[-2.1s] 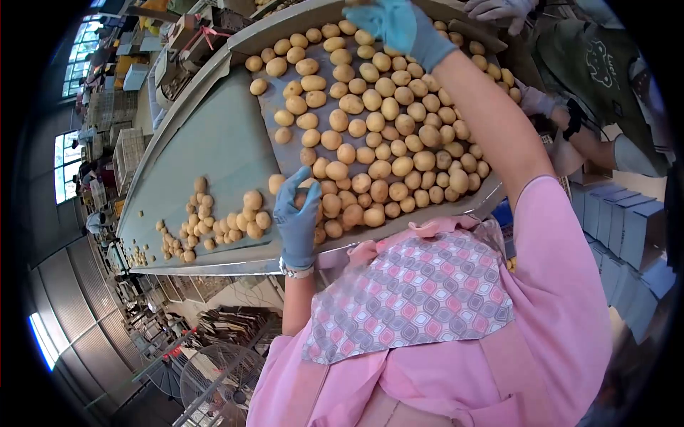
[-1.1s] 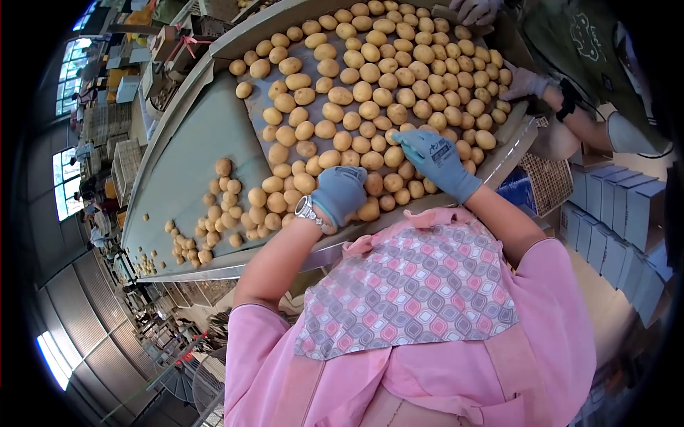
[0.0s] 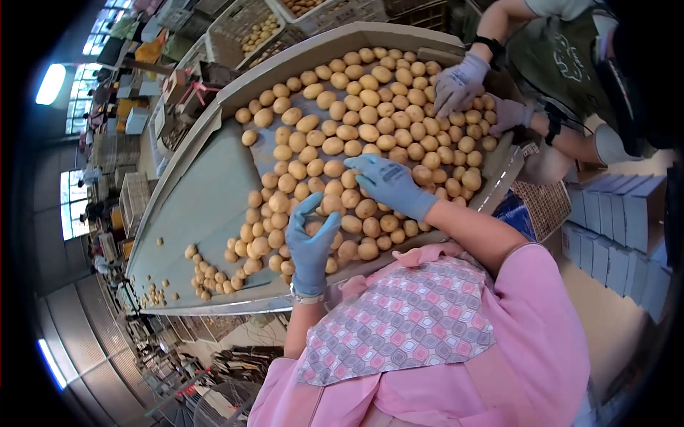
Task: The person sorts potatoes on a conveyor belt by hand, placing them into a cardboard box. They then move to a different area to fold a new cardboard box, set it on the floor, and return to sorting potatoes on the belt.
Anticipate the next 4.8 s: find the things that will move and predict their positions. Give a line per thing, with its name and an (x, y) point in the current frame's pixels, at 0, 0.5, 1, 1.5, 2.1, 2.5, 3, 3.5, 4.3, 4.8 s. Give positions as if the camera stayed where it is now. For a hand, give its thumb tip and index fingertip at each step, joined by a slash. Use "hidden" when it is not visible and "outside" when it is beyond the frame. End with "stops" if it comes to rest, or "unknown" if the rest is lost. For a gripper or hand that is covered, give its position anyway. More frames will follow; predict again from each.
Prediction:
round tan potato: hidden (274, 232) (258, 237) (244, 241) (247, 237) (244, 239) (255, 232) stops
round tan potato: hidden hidden hidden (260, 241) (265, 239) (262, 240) (272, 238) (272, 239) stops
left hand: (336, 214)/(317, 197) (281, 216)/(277, 206) (239, 236)/(248, 214) (229, 238)/(242, 226) (241, 232)/(250, 219) (232, 235)/(244, 219) (240, 229)/(255, 209) (240, 229)/(256, 208) (242, 227)/(261, 210) (243, 226)/(264, 209)
right hand: (348, 183)/(340, 173) (345, 114)/(334, 130) (307, 138)/(306, 126) (268, 188)/(267, 184) (308, 168)/(300, 162) (337, 180)/(323, 161) (341, 202)/(336, 182) (370, 95)/(371, 90) (345, 47)/(348, 44) (397, 68)/(396, 63)

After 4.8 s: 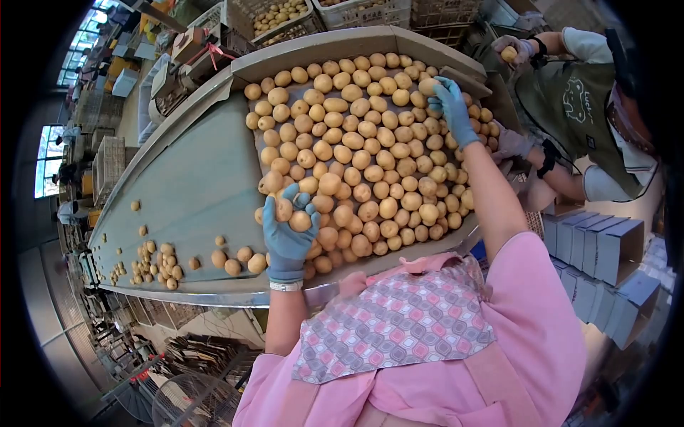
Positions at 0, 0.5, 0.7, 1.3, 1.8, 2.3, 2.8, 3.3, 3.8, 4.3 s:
round tan potato: (283, 209) (292, 210) (305, 214) (181, 319) hidden hidden hidden hidden hidden hidden
round tan potato: (300, 221) (308, 223) (317, 231) (196, 314) hidden hidden hidden hidden hidden hidden
large oval potato: (429, 86) (360, 168) (340, 188) (179, 303) hidden hidden hidden hidden hidden hidden
left hand: (267, 200)/(293, 186) (276, 198)/(309, 184) (291, 205)/(323, 187) (175, 328)/(170, 298) (208, 307)/(199, 308) (247, 190)/(238, 169) (335, 230)/(354, 214) (294, 209)/(300, 180) (218, 215)/(208, 198) (235, 214)/(228, 200)
right hand: (435, 84)/(433, 80) (367, 186)/(354, 137) (346, 206)/(330, 163) (372, 218)/(356, 200) (373, 217)/(358, 199) (374, 214)/(363, 200) (373, 210)/(362, 198) (376, 211)/(364, 197) (315, 200)/(300, 184) (290, 195)/(291, 180)

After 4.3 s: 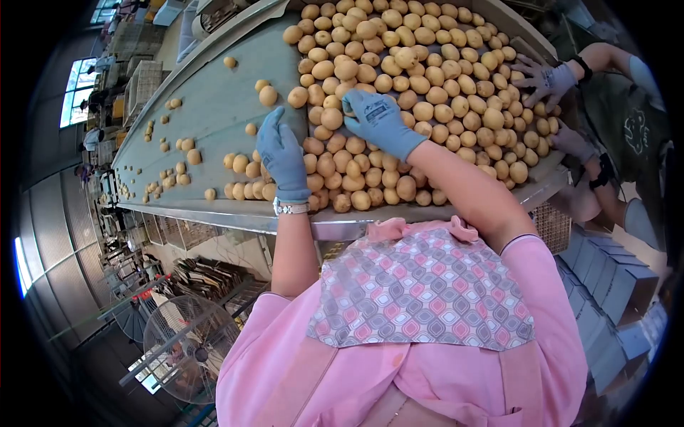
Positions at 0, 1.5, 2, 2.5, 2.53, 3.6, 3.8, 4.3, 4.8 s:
yellow potato: (348, 107) outside hidden hidden hidden hidden hidden hidden hidden
blemished brown potato: hidden hidden hidden hidden hidden (317, 138) (334, 138) (327, 142) (323, 138)
left hand: (284, 126)/(281, 110) (290, 115)/(275, 98) (304, 103)/(291, 76) (321, 79)/(318, 55) (320, 80)/(316, 56) (302, 119)/(325, 98) (310, 118)/(332, 98) (304, 125)/(323, 104) (290, 118)/(319, 100)
right hand: (348, 119)/(352, 104) outside (396, 139)/(383, 117) (348, 100)/(336, 87) (344, 98)/(334, 85) (447, 93)/(438, 82) (444, 90)/(434, 77) (438, 5)/(413, 1) (357, 91)/(350, 85)

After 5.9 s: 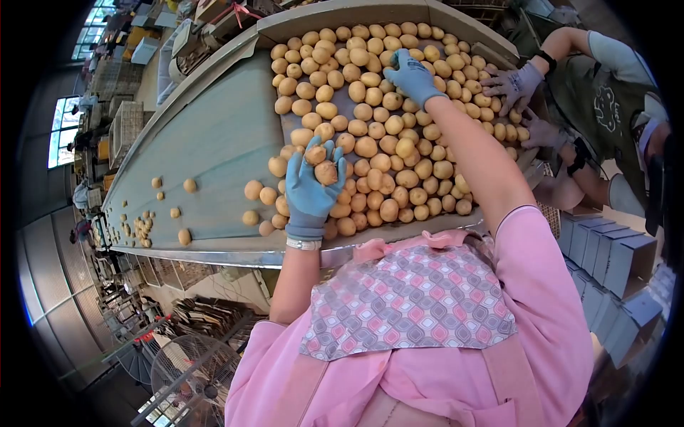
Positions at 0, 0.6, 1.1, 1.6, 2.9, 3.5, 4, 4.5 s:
small brown potato: (315, 155) (315, 156) (312, 156) (313, 156) (320, 151) (336, 157) hidden hidden
blemished brown potato: (326, 173) (324, 176) (321, 176) (322, 176) (327, 172) (339, 182) (252, 288) hidden
round yellow potato: hidden hidden hidden hidden (377, 160) (394, 189) (416, 177) (393, 193)
left hand: (344, 168)/(329, 148) (300, 160)/(321, 141) (307, 163)/(318, 146) (294, 158)/(315, 140) (324, 161)/(328, 137) (339, 177)/(339, 148) (242, 289)/(243, 281) (290, 185)/(277, 165)
right hand: (388, 67)/(396, 60) (391, 97)/(388, 86) (396, 120)/(397, 109) (395, 55)/(391, 43) (387, 146)/(363, 149) (386, 178)/(370, 176) (414, 164)/(404, 174) (384, 181)/(374, 187)

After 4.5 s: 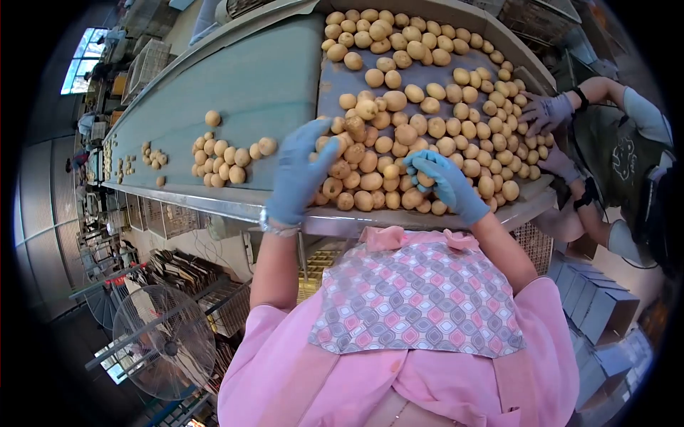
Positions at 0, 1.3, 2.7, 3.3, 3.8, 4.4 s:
round yellow potato: (425, 177) (465, 49) hidden hidden hidden hidden
long scarred potato: hidden (361, 119) (366, 112) (298, 67) hidden hidden
left hand: (329, 142)/(320, 118) (354, 120)/(362, 99) (340, 109)/(361, 104) (256, 129)/(245, 114) (355, 128)/(364, 118) (347, 116)/(342, 102)
right hand: (420, 163)/(407, 167) (461, 13)/(447, 15) (416, 145)/(412, 119) (292, 45)/(286, 55) (428, 198)/(415, 185) (446, 127)/(445, 121)

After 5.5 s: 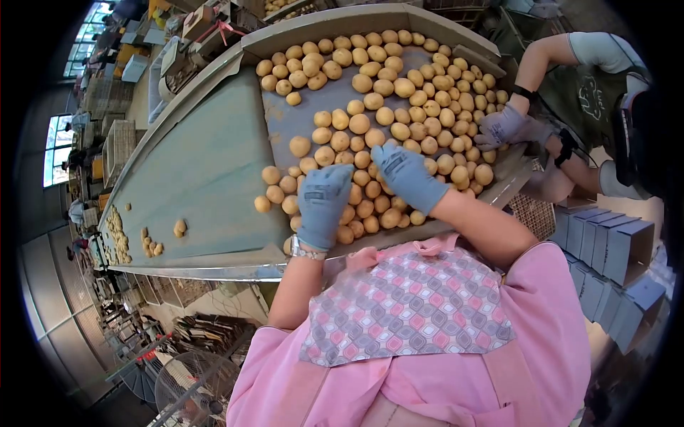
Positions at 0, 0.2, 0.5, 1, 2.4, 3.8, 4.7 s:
small tan potato: hidden hidden hidden hidden hidden (253, 191) (232, 196)
left hand: (348, 180)/(349, 171) (349, 186)/(353, 181) (347, 173)/(348, 173) (348, 181)/(333, 150) (251, 182)/(234, 167) (266, 190)/(258, 171) (242, 194)/(230, 177)
right hand: (383, 164)/(381, 157) (378, 164)/(377, 157) (377, 164)/(374, 152) (371, 169)/(351, 162) (294, 167)/(288, 158) (333, 180)/(314, 165) (354, 172)/(327, 147)

